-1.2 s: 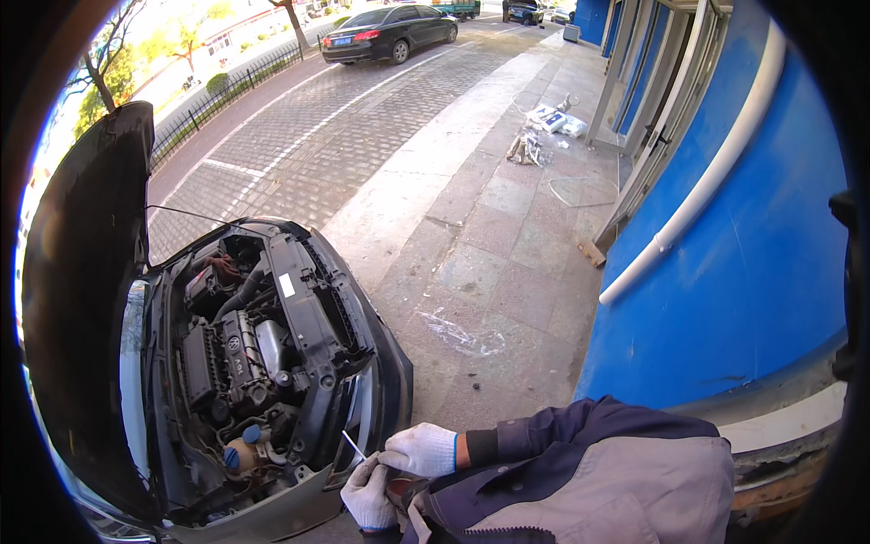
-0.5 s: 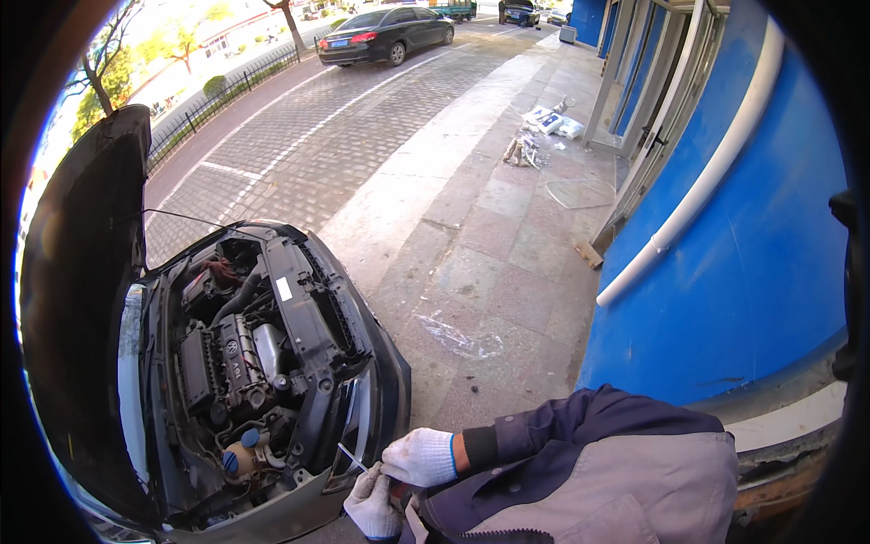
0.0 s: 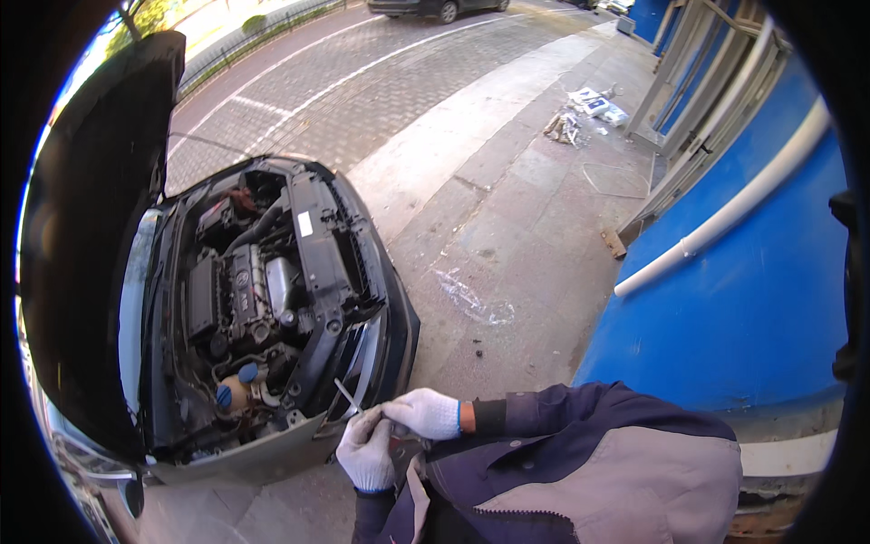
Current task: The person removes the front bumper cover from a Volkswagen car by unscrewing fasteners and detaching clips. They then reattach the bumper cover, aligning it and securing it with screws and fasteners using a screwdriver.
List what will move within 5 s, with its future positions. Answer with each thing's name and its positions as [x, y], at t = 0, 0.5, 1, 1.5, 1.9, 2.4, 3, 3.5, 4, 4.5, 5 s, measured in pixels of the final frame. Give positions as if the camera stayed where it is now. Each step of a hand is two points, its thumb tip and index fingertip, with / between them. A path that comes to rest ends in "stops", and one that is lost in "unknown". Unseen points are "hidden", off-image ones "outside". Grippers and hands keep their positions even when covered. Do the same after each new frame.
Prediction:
thin metal screwdriver: [349, 397] [353, 393] [354, 394] [358, 405] [289, 441] [250, 415] [256, 415] [255, 411] stops
left hand: [384, 422]/[381, 409] [392, 419]/[383, 405] [391, 420]/[380, 404] [376, 423]/[374, 412] [310, 442]/[307, 439] [264, 425]/[258, 419] stops
right hand: [385, 407]/[392, 426] [402, 413]/[398, 405] [400, 408]/[388, 400] [386, 427]/[370, 414] [348, 398]/[343, 388] [310, 389]/[307, 383] [313, 386]/[310, 380] stops

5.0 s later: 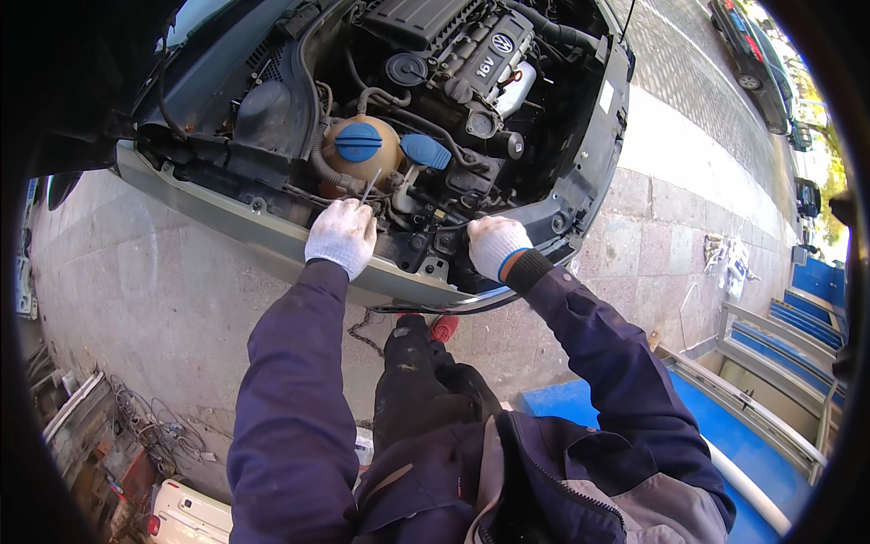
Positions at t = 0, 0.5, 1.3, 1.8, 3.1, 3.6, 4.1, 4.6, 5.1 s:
thin metal screwdriver: [370, 188] [368, 189] [369, 188] [369, 188] [433, 245] [459, 277] [488, 242] [484, 232] hidden
right hand: [470, 238]/[483, 237] [475, 239]/[482, 235] [474, 239]/[482, 240] [472, 238]/[483, 242] [474, 324]/[478, 305] [448, 307]/[451, 277] [496, 248]/[491, 239] [488, 237]/[492, 237] [479, 239]/[482, 238]

